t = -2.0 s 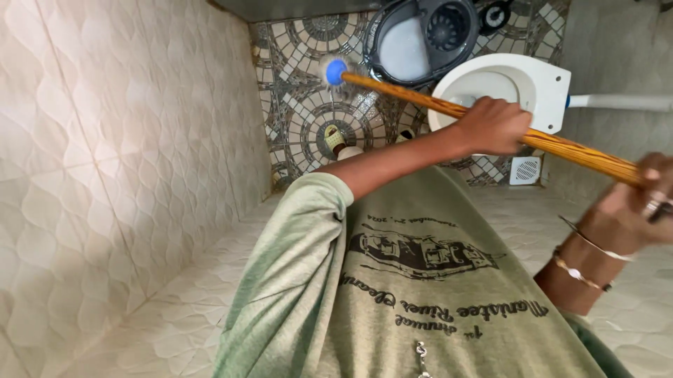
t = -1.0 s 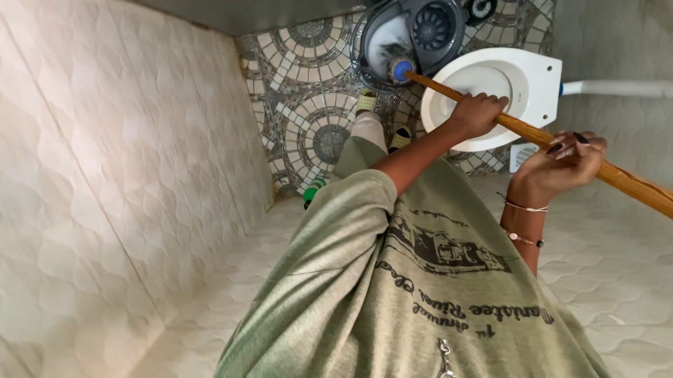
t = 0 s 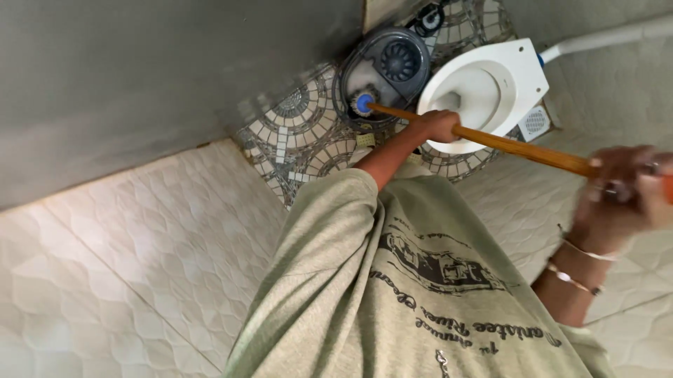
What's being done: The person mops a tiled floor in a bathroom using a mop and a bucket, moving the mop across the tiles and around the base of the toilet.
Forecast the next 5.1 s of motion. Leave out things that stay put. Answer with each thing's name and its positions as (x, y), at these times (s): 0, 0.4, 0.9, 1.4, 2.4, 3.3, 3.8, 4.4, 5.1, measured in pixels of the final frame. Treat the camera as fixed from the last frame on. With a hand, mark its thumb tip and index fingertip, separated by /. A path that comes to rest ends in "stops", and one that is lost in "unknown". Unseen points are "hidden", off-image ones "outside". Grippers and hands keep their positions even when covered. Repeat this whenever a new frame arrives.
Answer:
wooden-handled mop with blue socket: (478, 136) (443, 135) (413, 144) (415, 140) (540, 175) (484, 151) (465, 157) (433, 164) (481, 159)
left hand: (459, 139)/(455, 130) (445, 124)/(436, 112) (414, 116)/(421, 101) (411, 117)/(421, 100) (497, 167)/(492, 165) (462, 149)/(468, 137) (447, 149)/(453, 142) (437, 149)/(435, 141) (430, 132)/(427, 125)
right hand: (629, 171)/(626, 184) (453, 151)/(454, 152) (408, 139)/(409, 134) (410, 127)/(415, 126) outside (521, 155)/(511, 174) (488, 164)/(484, 179) (429, 150)/(432, 143) (579, 183)/(562, 203)

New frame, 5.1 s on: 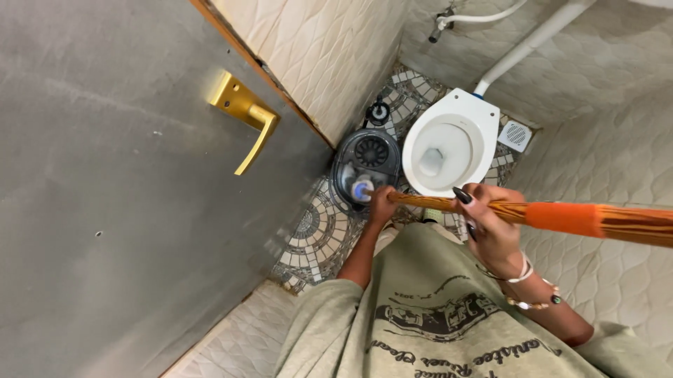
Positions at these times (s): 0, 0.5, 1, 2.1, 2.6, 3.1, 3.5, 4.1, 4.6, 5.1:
wooden-handled mop with blue socket: (436, 204) (448, 203) (457, 192) (496, 142) (511, 125) (497, 128) (502, 121) (509, 127) (504, 134) (511, 138)
left hand: (402, 198)/(396, 195) (415, 203)/(414, 201) (439, 201)/(440, 197) (497, 136)/(493, 137) (499, 129)/(495, 125) (462, 135)/(461, 130) (485, 121)/(476, 123) (478, 133)/(474, 133) (469, 138)/(462, 140) (476, 136)/(465, 141)
right hand: (472, 202)/(479, 220) (570, 213)/(573, 230) (513, 179)/(520, 203) unknown

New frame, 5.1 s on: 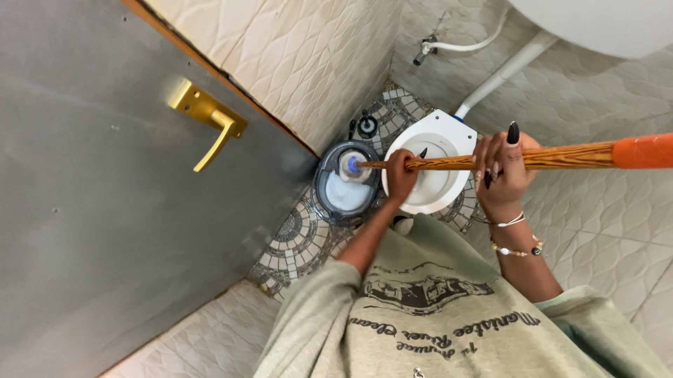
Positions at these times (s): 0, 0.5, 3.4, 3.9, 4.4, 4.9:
wooden-handled mop with blue socket: (442, 163) (440, 163) (466, 119) (444, 156) (440, 167) (433, 186)
left hand: (422, 159)/(412, 163) (417, 158)/(408, 165) (474, 124)/(470, 107) (429, 156)/(426, 154) (421, 168)/(415, 167) (424, 178)/(410, 181)
right hand: (516, 140)/(502, 170) (479, 156)/(480, 171) outside outside/(616, 107) (599, 150)/(567, 175) (461, 173)/(460, 183)

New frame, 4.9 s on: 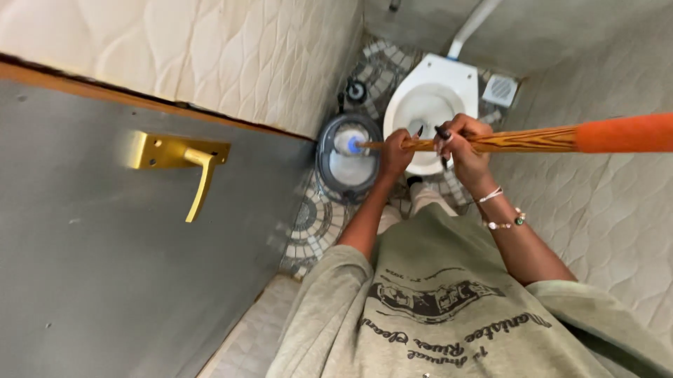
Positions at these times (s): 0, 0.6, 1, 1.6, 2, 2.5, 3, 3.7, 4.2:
wooden-handled mop with blue socket: (426, 145) (446, 158) (446, 151) (453, 148) (452, 143) (461, 159) (481, 206) (471, 243) (466, 232)
left hand: (417, 135)/(404, 142) (421, 156)/(420, 156) (420, 155)/(418, 158) (443, 147)/(438, 145) (429, 157)/(421, 141) (431, 166)/(419, 153) (445, 197)/(445, 194) (439, 230)/(439, 227) (440, 216)/(443, 209)
right hand: (450, 129)/(451, 139) (501, 137)/(499, 149) (491, 133)/(490, 133) (441, 162)/(435, 135) (455, 147)/(467, 140) (465, 161)/(487, 163) (496, 211)/(511, 222) (489, 248)/(502, 269) (476, 233)/(485, 256)

